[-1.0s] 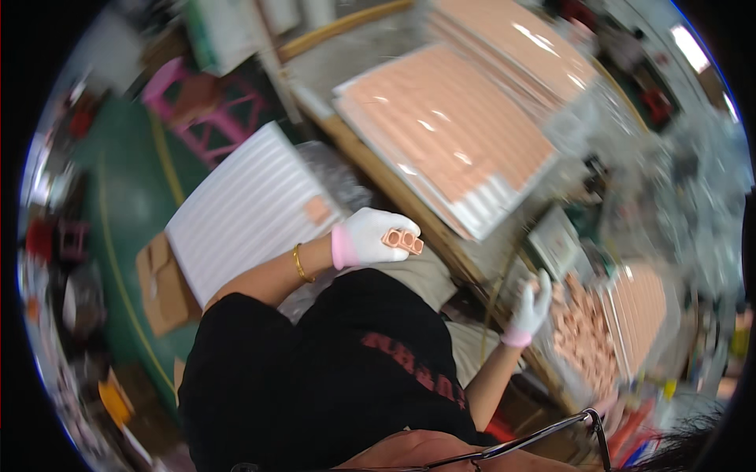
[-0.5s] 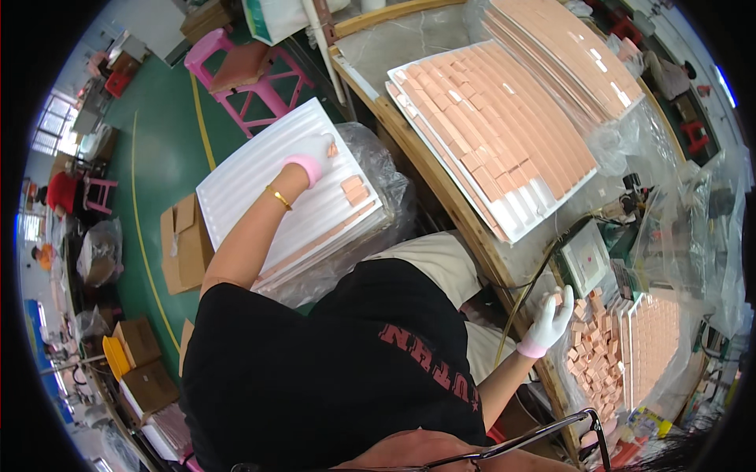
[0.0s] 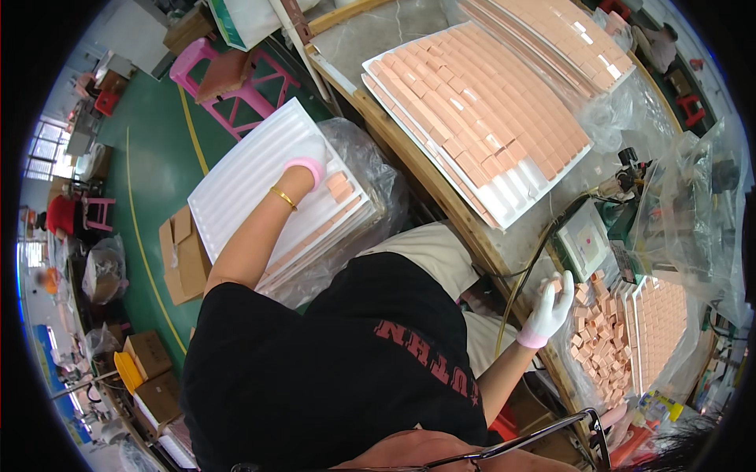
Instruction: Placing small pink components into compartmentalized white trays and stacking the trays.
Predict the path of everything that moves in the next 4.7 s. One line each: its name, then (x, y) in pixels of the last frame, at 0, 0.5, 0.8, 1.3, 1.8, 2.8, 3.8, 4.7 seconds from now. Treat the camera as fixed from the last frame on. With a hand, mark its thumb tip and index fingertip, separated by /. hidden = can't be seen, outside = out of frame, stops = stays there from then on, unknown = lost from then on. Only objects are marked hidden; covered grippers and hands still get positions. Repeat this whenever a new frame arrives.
small pink component: (555, 286) (562, 287) (541, 273) (482, 258) (301, 142) hidden (318, 144) (318, 144)
small pink shell: hidden hidden hidden hidden hidden hidden (554, 189) (588, 243)
small pink insert: hidden hidden hidden (563, 285) (563, 285) (563, 285) (567, 282) (589, 244)
left hand: (323, 156)/(317, 147) (326, 165)/(322, 150) (444, 218)/(450, 210) (472, 245)/(484, 260) (306, 143)/(296, 142) (359, 154)/(351, 149) (546, 191)/(561, 184) (552, 170)/(564, 167)
right hand: (549, 285)/(565, 273) (554, 285)/(569, 274) (530, 276)/(545, 262) (477, 258)/(486, 238) (538, 273)/(541, 257) (566, 297)/(579, 294) (566, 290)/(579, 279) (580, 246)/(591, 248)

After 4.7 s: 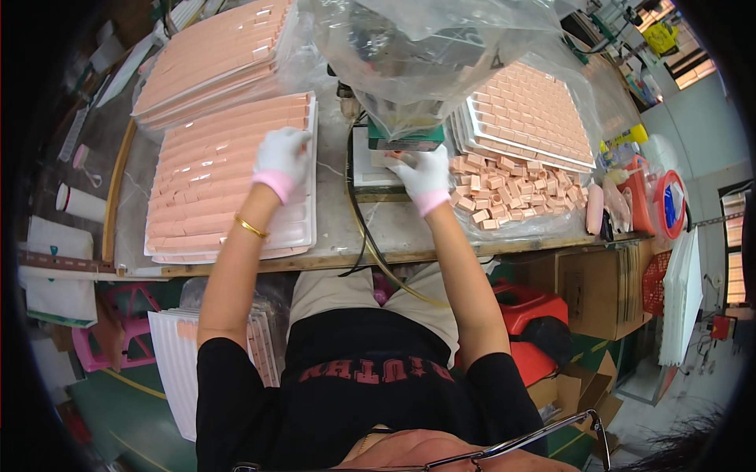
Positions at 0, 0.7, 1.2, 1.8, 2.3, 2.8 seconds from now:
small pink shell: hidden (338, 155) (404, 201) (398, 204) (394, 158) hidden
small pink insert: hidden hidden (417, 178) (399, 197) (394, 155) hidden
left hand: (303, 155)/(308, 140) (337, 160)/(335, 145) (409, 214)/(404, 200) (398, 218)/(394, 187) (318, 171)/(320, 146) (287, 143)/(287, 130)
right hand: (390, 165)/(400, 154) (445, 163)/(442, 159) (415, 190)/(415, 169) (403, 212)/(403, 190) (400, 162)/(405, 152) (431, 152)/(431, 143)

